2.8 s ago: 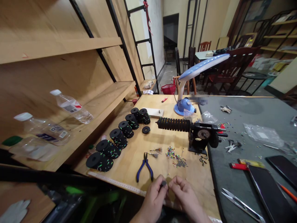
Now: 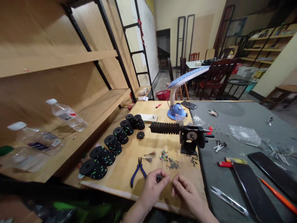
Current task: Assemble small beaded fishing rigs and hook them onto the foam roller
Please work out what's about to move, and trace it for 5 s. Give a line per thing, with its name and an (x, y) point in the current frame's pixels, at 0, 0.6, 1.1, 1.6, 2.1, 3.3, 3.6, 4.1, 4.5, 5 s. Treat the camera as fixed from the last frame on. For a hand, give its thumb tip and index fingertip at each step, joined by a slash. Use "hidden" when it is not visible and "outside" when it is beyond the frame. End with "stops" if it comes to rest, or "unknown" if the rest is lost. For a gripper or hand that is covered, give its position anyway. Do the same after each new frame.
bunch of small grey rig sleeves on wire: (159, 177) (159, 179) (147, 171) (132, 170) hidden (139, 154) stops
thin fishing line with small beads: (171, 180) (168, 179) hidden hidden hidden (187, 184) (188, 185) (193, 187) (194, 184) (189, 186)
left hand: (170, 176)/(168, 181) (168, 176)/(167, 182) (155, 167)/(155, 172) (138, 164)/(138, 165) (137, 155)/(139, 151) (151, 190)/(153, 191) (161, 196)/(163, 196) (174, 182)/(177, 182) (187, 171)/(189, 172) (156, 166)/(160, 165)
right hand: (173, 178)/(173, 188) (167, 180)/(169, 185) (174, 180)/(175, 187) (184, 177)/(184, 183) (191, 179)/(191, 186) (194, 186)/(194, 191) (198, 186)/(197, 191) (199, 188)/(198, 190) (206, 188)/(204, 189) (203, 188)/(201, 190)

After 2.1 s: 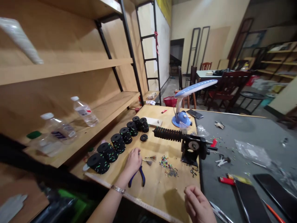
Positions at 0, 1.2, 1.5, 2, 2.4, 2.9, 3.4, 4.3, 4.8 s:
bunch of dark grey rig sleeves on wire: (148, 162) (148, 162) (148, 162) (148, 162) (148, 162) (150, 164) (151, 166) (166, 201) (165, 201)
thin fishing line with small beads: hidden (183, 192) (183, 194) (188, 197) (190, 194) (185, 195) (189, 197) (170, 201) (171, 202)
left hand: (138, 156)/(141, 152) (147, 192)/(149, 194) (156, 201)/(158, 202) (170, 189)/(173, 190) (184, 180)/(187, 182) (155, 170)/(159, 170) (150, 170)/(150, 172) (171, 207)/(163, 210) (172, 207)/(166, 208)
right hand: (187, 188)/(187, 195) (189, 196)/(189, 201) (193, 197)/(192, 202) (194, 198)/(193, 201) (201, 199)/(200, 202) (198, 199)/(196, 202) (194, 201)/(192, 204) (170, 199)/(170, 204) (171, 199)/(171, 205)

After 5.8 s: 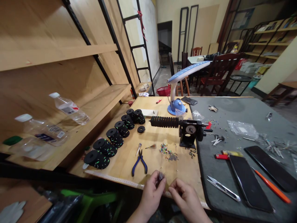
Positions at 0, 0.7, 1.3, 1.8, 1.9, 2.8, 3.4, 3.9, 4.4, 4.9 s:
bunch of dark grey rig sleeves on wire: (161, 177) (161, 177) (160, 177) (161, 177) (160, 177) (162, 181) (162, 180) (161, 179) (151, 180) (133, 184)
thin fishing line with small beads: (168, 188) (168, 188) (167, 188) (167, 188) (167, 188) (167, 182) (172, 179) (170, 180) hidden hidden
left hand: (167, 178)/(162, 184) (166, 179)/(162, 185) (167, 178)/(163, 184) (166, 178)/(163, 184) (166, 178)/(163, 184) (167, 182)/(165, 188) (168, 182)/(165, 188) (169, 183)/(165, 186) (161, 186)/(158, 188) (142, 196)/(144, 195)
right hand: (169, 187)/(171, 194) (169, 187)/(172, 194) (169, 187)/(171, 195) (168, 187)/(171, 195) (168, 187)/(171, 194) (167, 181)/(168, 184) (173, 176)/(176, 183) (169, 179)/(173, 185) (163, 185)/(165, 190) (170, 154)/(167, 155)

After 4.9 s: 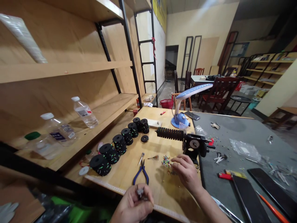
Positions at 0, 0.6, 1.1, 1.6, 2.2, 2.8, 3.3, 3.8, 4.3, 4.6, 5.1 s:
bunch of dark grey rig sleeves on wire: (140, 192) (145, 194) (144, 175) (170, 191) (163, 188) (159, 174) stops
silver thread snips: (226, 211) (226, 211) (226, 211) (226, 211) (226, 211) (226, 211) (226, 211) (226, 211) (222, 208) (224, 207) (213, 222)
thin fishing line with small beads: hidden hidden hidden (178, 186) (177, 186) (171, 188) (163, 190) (182, 187) hidden hidden hidden
left hand: (153, 202)/(151, 203) (161, 202)/(156, 204) (156, 179)/(153, 178) (183, 194)/(181, 198) (171, 189)/(171, 191) (158, 180)/(161, 176) (158, 182)/(158, 189) (181, 188)/(180, 194) (178, 189)/(175, 195) (179, 197)/(174, 204) (178, 216)/outside
right hand: (175, 166)/(171, 168) (174, 184)/(168, 173) (169, 194)/(169, 202) (181, 186)/(179, 190) (181, 183)/(180, 189) (171, 188)/(171, 195) (165, 191)/(165, 197) (185, 183)/(184, 190) (223, 211)/(219, 205) (226, 211)/(222, 209) (214, 216)/(210, 222)

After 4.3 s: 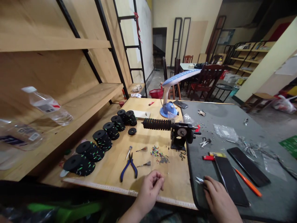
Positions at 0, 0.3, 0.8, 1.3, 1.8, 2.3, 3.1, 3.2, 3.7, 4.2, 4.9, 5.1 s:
silver thread snips: (205, 185) (207, 184) (197, 200) (180, 218) (176, 214) (200, 190) stops
thin fishing line with small beads: hidden hidden hidden hidden (168, 205) (158, 201) (144, 196) (141, 194) (138, 193) (136, 193) (134, 191) (133, 191)
left hand: (166, 177)/(163, 183) (166, 185)/(162, 192) (166, 202)/(162, 211) (167, 202)/(164, 212) (169, 205)/(165, 214) (171, 212)/(167, 219) (134, 194)/(136, 198) (126, 192)/(129, 195) (128, 220)/(133, 213) (131, 216)/(135, 201) (129, 212)/(132, 194) (129, 210)/(130, 191)
right hand: (206, 188)/(203, 183) (209, 187)/(205, 185) (198, 195)/(195, 199) (176, 218)/(177, 221) (173, 216)/outside (196, 199)/(191, 184) (149, 198)/(150, 208) (147, 195)/(147, 204) (142, 189)/(142, 197) (139, 189)/(140, 196) (140, 191)/(138, 196) (139, 191)/(138, 196)

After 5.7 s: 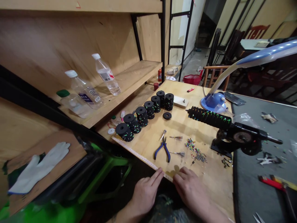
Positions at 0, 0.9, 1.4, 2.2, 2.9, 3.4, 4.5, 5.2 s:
thin fishing line with small beads: (168, 177) (175, 182) (175, 182) (175, 182) (175, 182) (184, 186) (191, 180) (192, 177)
left hand: (155, 183)/(165, 172) (155, 185)/(163, 173) (154, 185)/(163, 174) (156, 185)/(163, 173) (156, 185)/(164, 173) (176, 186)/(181, 176) (185, 178)/(181, 183) (185, 175)/(181, 180)
right hand: (176, 178)/(177, 186) (189, 183)/(191, 187) (188, 186)/(190, 192) (189, 187)/(190, 194) (187, 186)/(189, 194) (191, 186)/(192, 191) (203, 183)/(197, 183) (202, 178)/(199, 181)

